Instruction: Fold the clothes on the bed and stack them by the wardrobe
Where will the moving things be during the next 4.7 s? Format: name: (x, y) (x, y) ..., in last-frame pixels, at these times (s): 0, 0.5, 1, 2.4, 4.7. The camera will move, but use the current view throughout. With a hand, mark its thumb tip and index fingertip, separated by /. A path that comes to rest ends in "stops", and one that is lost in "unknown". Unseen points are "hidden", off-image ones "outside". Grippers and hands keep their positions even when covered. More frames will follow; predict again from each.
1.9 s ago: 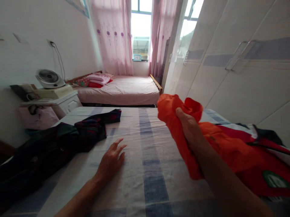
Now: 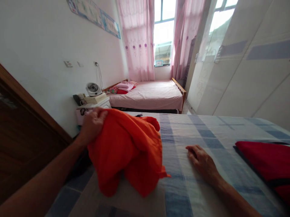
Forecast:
orange garment: (127, 151) (84, 147) (124, 132) stops
red jacket with white stripes: (268, 163) (268, 163) (268, 163) (196, 146) (83, 152)
left hand: (107, 111)/(106, 112) (92, 123)/(90, 122) unknown
right hand: (190, 151)/(186, 149) (190, 151)/(186, 149) (244, 148)/(240, 138) (220, 103)/(222, 93) (225, 153)/(223, 148)

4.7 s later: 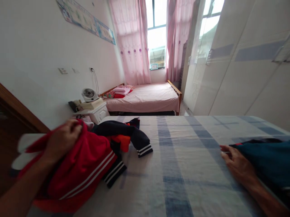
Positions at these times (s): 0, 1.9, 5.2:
red jacket with white stripes: (79, 163) (113, 162) (113, 162)
teal jacket with gray sleeves: (270, 160) outside hidden
left hand: (92, 131)/(91, 129) (151, 157)/(153, 149) unknown
right hand: (223, 153)/(220, 148) (287, 145)/(281, 150) (213, 149)/(212, 149)

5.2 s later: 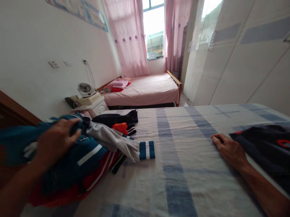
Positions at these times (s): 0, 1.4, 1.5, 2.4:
black hooded jacket with red print: (267, 148) (267, 148) (267, 148) (207, 171)
right hand: (213, 138)/(212, 138) (254, 135)/(255, 133) (270, 143)/(276, 144) (188, 148)/(190, 154)

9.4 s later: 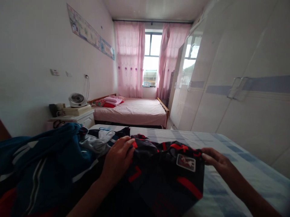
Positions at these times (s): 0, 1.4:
black hooded jacket with red print: (156, 175) (184, 183)
left hand: (134, 149)/(135, 141) (135, 172)/(136, 160)
right hand: (202, 154)/(198, 152) (234, 159)/(236, 160)

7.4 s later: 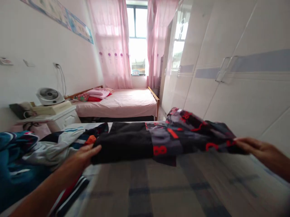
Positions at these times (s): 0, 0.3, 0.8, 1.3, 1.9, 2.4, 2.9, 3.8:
black hooded jacket with red print: (161, 140) (163, 157) (163, 157) (164, 164) (166, 166) (166, 166) (167, 164) (161, 164)
left hand: (104, 144)/(107, 144) (104, 170)/(106, 171) (102, 166)/(103, 163) (101, 176)/(103, 172) (105, 157)/(104, 153) (112, 150)/(107, 150) (107, 144)/(107, 145) (170, 133)/(169, 134)

